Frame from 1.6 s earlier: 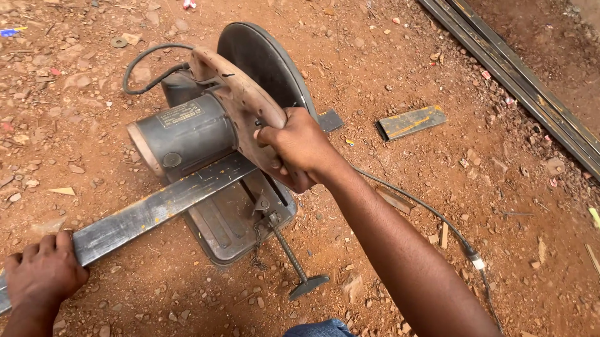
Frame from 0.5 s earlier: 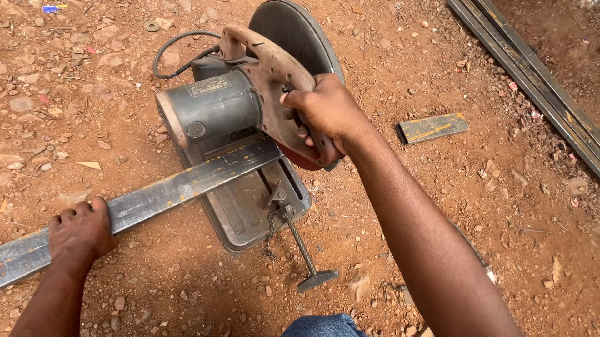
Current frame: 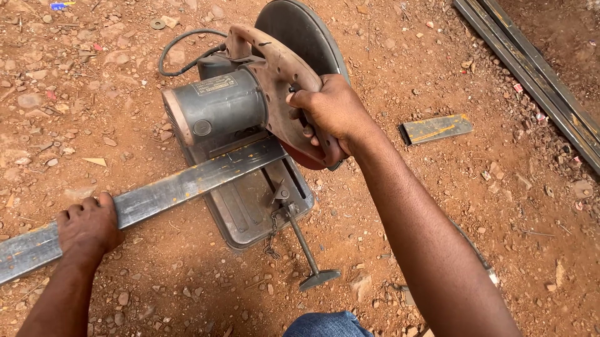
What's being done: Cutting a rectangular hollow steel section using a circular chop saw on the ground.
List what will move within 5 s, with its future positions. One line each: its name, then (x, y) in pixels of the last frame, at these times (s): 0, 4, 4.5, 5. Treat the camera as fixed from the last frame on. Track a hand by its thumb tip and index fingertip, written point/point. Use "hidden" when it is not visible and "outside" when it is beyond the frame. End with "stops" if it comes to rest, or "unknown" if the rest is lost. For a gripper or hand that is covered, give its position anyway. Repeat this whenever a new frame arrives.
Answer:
long rectangular steel tube: (164, 194) (175, 186) (163, 192) (171, 189)
circular chop saw: (268, 99) (275, 125) (270, 113) (273, 116)
left hand: (108, 231)/(103, 211) (72, 241)/(47, 215) (100, 215)/(90, 202) (110, 222)/(103, 213)
right hand: (293, 101)/(296, 105) (284, 128)/(286, 131) (297, 131)/(302, 141) (300, 139)/(302, 141)

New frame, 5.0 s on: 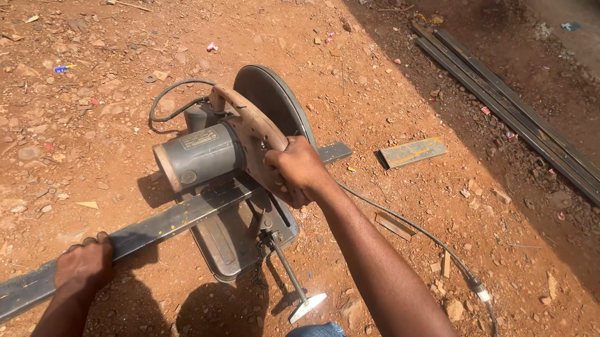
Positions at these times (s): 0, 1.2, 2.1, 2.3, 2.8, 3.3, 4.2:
long rectangular steel tube: (164, 225) (149, 237) (148, 237) (152, 235) (146, 235) (135, 232) (165, 220)
circular chop saw: (244, 144) (228, 118) (217, 133) (223, 132) (226, 138) (231, 113) (238, 136)
left hand: (105, 261)/(99, 253) (112, 265)/(110, 235) (109, 273)/(112, 243) (110, 264)/(105, 235) (117, 272)/(104, 238) (92, 277)/(67, 248) (71, 277)/(73, 258)
right hand: (269, 161)/(272, 163) (247, 93)/(259, 97) (244, 122)/(250, 127) (247, 122)/(253, 127) (256, 133)/(261, 140) (247, 94)/(252, 96) (258, 142)/(260, 147)

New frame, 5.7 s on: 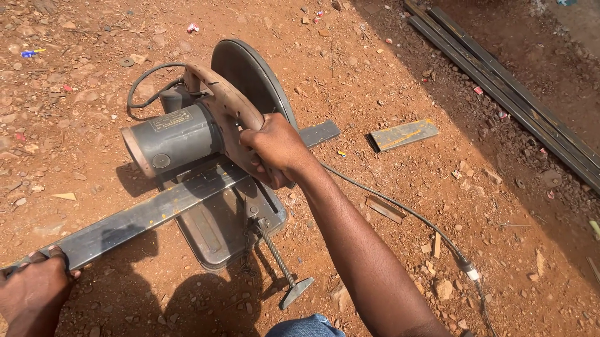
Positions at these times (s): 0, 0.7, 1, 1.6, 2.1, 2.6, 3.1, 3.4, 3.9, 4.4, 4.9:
long rectangular steel tube: (155, 211) (150, 212) (141, 224) (119, 231) (118, 231) (124, 231) (128, 230) (128, 229) (136, 225) stops
circular chop saw: (221, 126) (221, 130) (218, 123) (216, 132) (215, 130) (213, 132) (197, 110) (193, 110) (198, 113) (201, 118) (205, 122)
left hand: (75, 272)/(52, 276) (67, 274)/(53, 269) (96, 258)/(79, 231) (94, 259)/(78, 232) (93, 256)/(84, 228) (89, 253)/(87, 236) (94, 260)/(90, 242) (90, 257)/(89, 241) (95, 258)/(94, 234) (91, 256)/(93, 231) (101, 252)/(97, 228)
right hand: (244, 141)/(248, 143) (247, 152)/(250, 152) (237, 123)/(240, 133) (254, 142)/(257, 147) (258, 145)/(256, 150) (254, 145)/(252, 148) (224, 81)/(234, 85) (225, 89)/(236, 93) (229, 96)/(237, 102) (238, 111)/(240, 115) (243, 123)/(245, 125)

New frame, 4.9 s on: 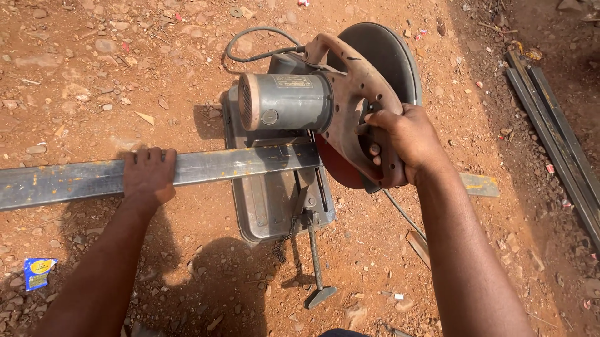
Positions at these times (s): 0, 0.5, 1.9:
long rectangular steel tube: (199, 167) (195, 164) (230, 156)
circular chop saw: (333, 105) (341, 80) (341, 105)
left hand: (165, 182)/(168, 159) (168, 187)/(161, 161) (148, 185)/(128, 168)
right hand: (371, 120)/(367, 122) (381, 55)/(379, 58) (350, 115)/(350, 128)

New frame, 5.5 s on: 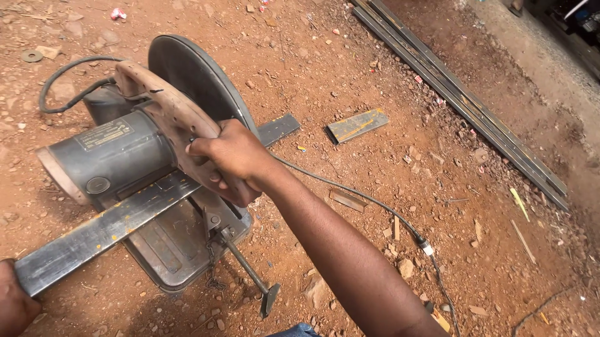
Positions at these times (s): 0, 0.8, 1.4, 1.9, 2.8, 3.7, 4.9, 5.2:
long rectangular steel tube: (131, 214) (96, 235) (94, 235) (90, 235) (71, 246) (63, 238) (90, 224) (97, 222)
circular chop saw: (171, 137) (165, 113) (164, 120) (161, 125) (150, 112) (155, 121) (155, 122) (162, 127)
left hand: (42, 290)/(16, 269) (45, 280)/(33, 259) (54, 284)/(43, 256) (35, 283)/(39, 248) (60, 281)/(26, 243) (27, 272)/(22, 242) (54, 273)/(31, 246) (55, 273)/(32, 241)
right hand: (189, 149)/(199, 156) (190, 90)/(205, 105) (191, 107)/(201, 118) (191, 120)/(200, 128) (163, 67)/(185, 81) (186, 115)/(201, 128) (191, 129)/(198, 141) (194, 132)/(200, 142)

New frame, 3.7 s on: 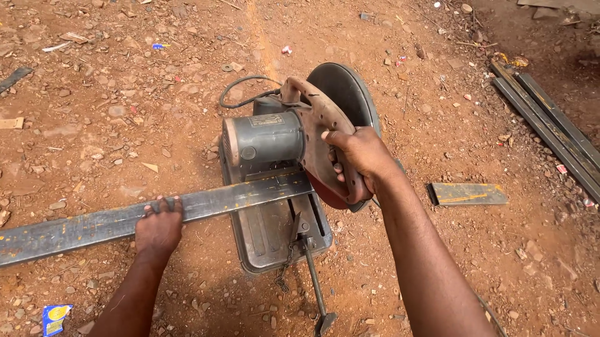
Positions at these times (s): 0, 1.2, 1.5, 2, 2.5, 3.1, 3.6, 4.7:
long rectangular steel tube: (197, 205) (215, 201) (219, 201) (222, 200) (218, 202) (207, 205) (210, 203) (209, 209)
circular chop saw: (305, 135) (304, 136) (306, 140) (305, 141) (303, 145) (307, 136) (310, 140) (305, 122)
left hand: (171, 220)/(175, 199) (184, 228)/(178, 203) (185, 228)/(180, 200) (185, 229)/(180, 199) (182, 230)/(177, 201) (178, 217)/(182, 192) (180, 218)/(181, 198) (182, 224)/(187, 198)
right hand: (327, 135)/(332, 148) (325, 146)/(327, 156) (326, 149)/(328, 158) (324, 154)/(327, 162) (325, 160)/(328, 169) (334, 148)/(336, 157) (335, 157)/(336, 160) (330, 99)/(335, 111)

